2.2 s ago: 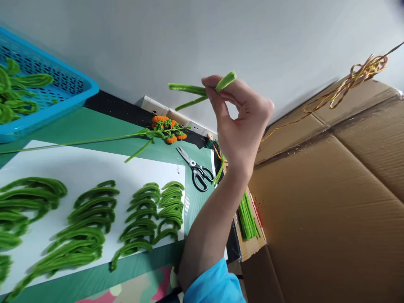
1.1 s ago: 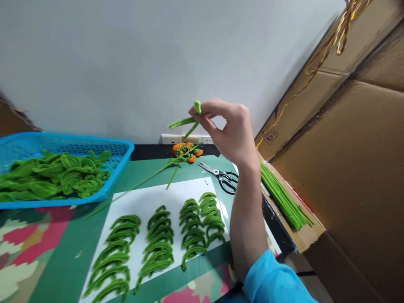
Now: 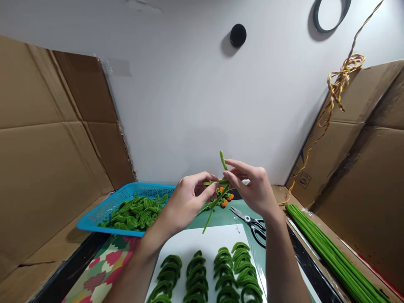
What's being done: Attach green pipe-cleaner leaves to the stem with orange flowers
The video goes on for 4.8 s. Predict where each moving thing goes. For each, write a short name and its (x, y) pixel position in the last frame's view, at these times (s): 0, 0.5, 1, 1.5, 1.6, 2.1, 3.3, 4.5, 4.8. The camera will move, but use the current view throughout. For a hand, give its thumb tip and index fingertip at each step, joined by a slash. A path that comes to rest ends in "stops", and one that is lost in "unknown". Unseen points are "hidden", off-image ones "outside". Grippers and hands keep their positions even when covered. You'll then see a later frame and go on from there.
green pipe cleaner: (223, 179) (215, 175) (213, 174) (209, 173) (210, 173) (215, 171) (204, 187) (211, 184) (210, 177)
left hand: (220, 183)/(220, 187) (216, 177)/(215, 182) (219, 178)/(215, 178) (217, 177)/(216, 180) (218, 178)/(217, 180) (223, 180)/(219, 184) (212, 187)/(208, 192) (211, 185)/(215, 187) (205, 184)/(211, 188)
right hand: (225, 175)/(220, 164) (224, 178)/(216, 173) (218, 181)/(212, 175) (218, 179)/(212, 179) (217, 178)/(215, 180) (218, 177)/(219, 179) (214, 189)/(203, 189) (218, 183)/(212, 187) (209, 182)/(210, 191)

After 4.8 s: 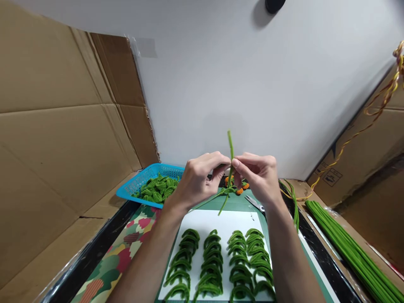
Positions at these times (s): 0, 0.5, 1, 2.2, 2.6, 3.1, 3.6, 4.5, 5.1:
green pipe cleaner: (231, 159) (225, 159) (223, 171) (232, 159) (233, 156) (234, 157) (236, 162) (236, 160) (244, 148)
left hand: (225, 166)/(231, 171) (228, 162)/(225, 165) (228, 169)/(224, 174) (224, 155)/(217, 160) (215, 144)/(212, 158) (221, 148)/(216, 162) (217, 159)/(222, 165) (215, 156)/(216, 159) (241, 169)/(239, 169)
right hand: (231, 164)/(230, 173) (238, 163)/(229, 163) (231, 169)/(224, 171) (231, 163)/(236, 166) (232, 161)/(238, 164) (235, 160)/(238, 164) (237, 160)/(241, 170) (236, 158)/(238, 167) (250, 147)/(249, 151)

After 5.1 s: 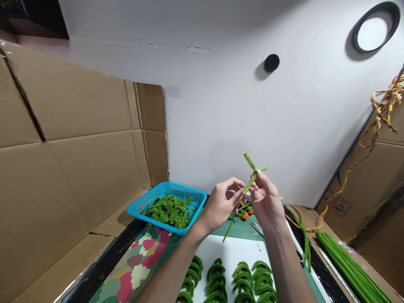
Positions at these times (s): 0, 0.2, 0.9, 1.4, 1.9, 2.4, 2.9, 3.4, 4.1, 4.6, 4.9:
green pipe cleaner: (252, 172) (250, 173) (230, 180) (238, 181) (240, 179) (236, 180) (236, 181) (237, 181) (234, 183) stops
left hand: (250, 191)/(248, 191) (249, 193)/(244, 186) (233, 177)/(225, 179) (240, 180)/(236, 179) (242, 179)/(240, 177) (238, 177)/(237, 180) (241, 178)/(239, 180) (242, 180)/(238, 181) (243, 181)/(238, 182) (245, 186)/(243, 183) (248, 192)/(244, 191)
right hand: (258, 171)/(256, 174) (254, 173)/(253, 176) (231, 190)/(229, 196) (236, 190)/(236, 192) (244, 175)/(245, 174) (239, 179)/(240, 180) (241, 180)/(240, 181) (241, 180)/(241, 177) (241, 184)/(243, 179) (244, 183)/(241, 174) (243, 183)/(241, 184)

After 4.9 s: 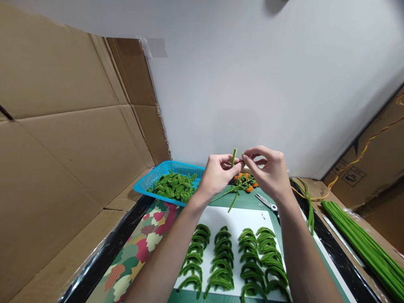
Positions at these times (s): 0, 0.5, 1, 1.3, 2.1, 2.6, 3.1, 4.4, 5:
left hand: (250, 166)/(245, 165) (251, 171)/(246, 174) (250, 163)/(246, 170) (253, 168)/(253, 173) (247, 156)/(243, 163) (247, 158)/(241, 165) (250, 159)/(245, 166) (245, 155)/(242, 159) (242, 155)/(238, 159)
right hand: (244, 156)/(242, 158) (246, 159)/(235, 153) (251, 158)/(243, 161) (252, 159)/(240, 155) (246, 159)/(236, 160) (249, 160)/(245, 160) (254, 158)/(248, 164) (246, 155)/(243, 162) (266, 174)/(264, 185)

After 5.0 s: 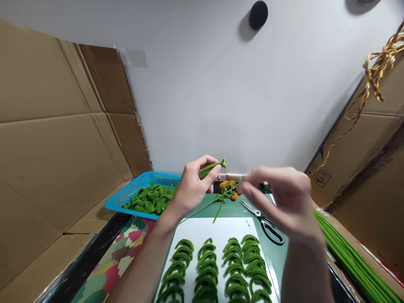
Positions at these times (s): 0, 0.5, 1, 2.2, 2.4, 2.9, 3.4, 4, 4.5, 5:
green pipe cleaner: (212, 167) (218, 172) (221, 175) (225, 176) (223, 173) (220, 170) (217, 169) (217, 172) stops
left hand: (224, 166)/(221, 170) (231, 172)/(227, 175) (234, 175)/(230, 181) (239, 177)/(238, 177) (237, 173)/(235, 178) (233, 169)/(230, 173) (229, 168)/(227, 172) (232, 171)/(228, 177) (233, 170)/(227, 179) (231, 173)/(225, 179)

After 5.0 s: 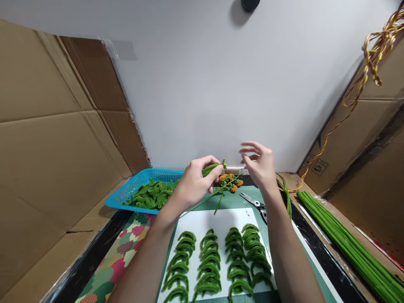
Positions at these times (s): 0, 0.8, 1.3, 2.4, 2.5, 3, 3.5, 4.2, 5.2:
left hand: (227, 166)/(222, 173) (224, 166)/(219, 176) (225, 167)/(220, 176) (226, 166)/(222, 174) (227, 166)/(223, 174) (227, 163)/(224, 171) (232, 167)/(223, 173) (231, 163)/(229, 168) (231, 168)/(223, 173)
right hand: (240, 154)/(238, 149) (225, 168)/(216, 161) (225, 170)/(220, 167) (226, 164)/(223, 169) (226, 164)/(224, 170) (224, 162)/(227, 170) (225, 163)/(237, 175) (226, 158)/(236, 170) (227, 165)/(232, 176)

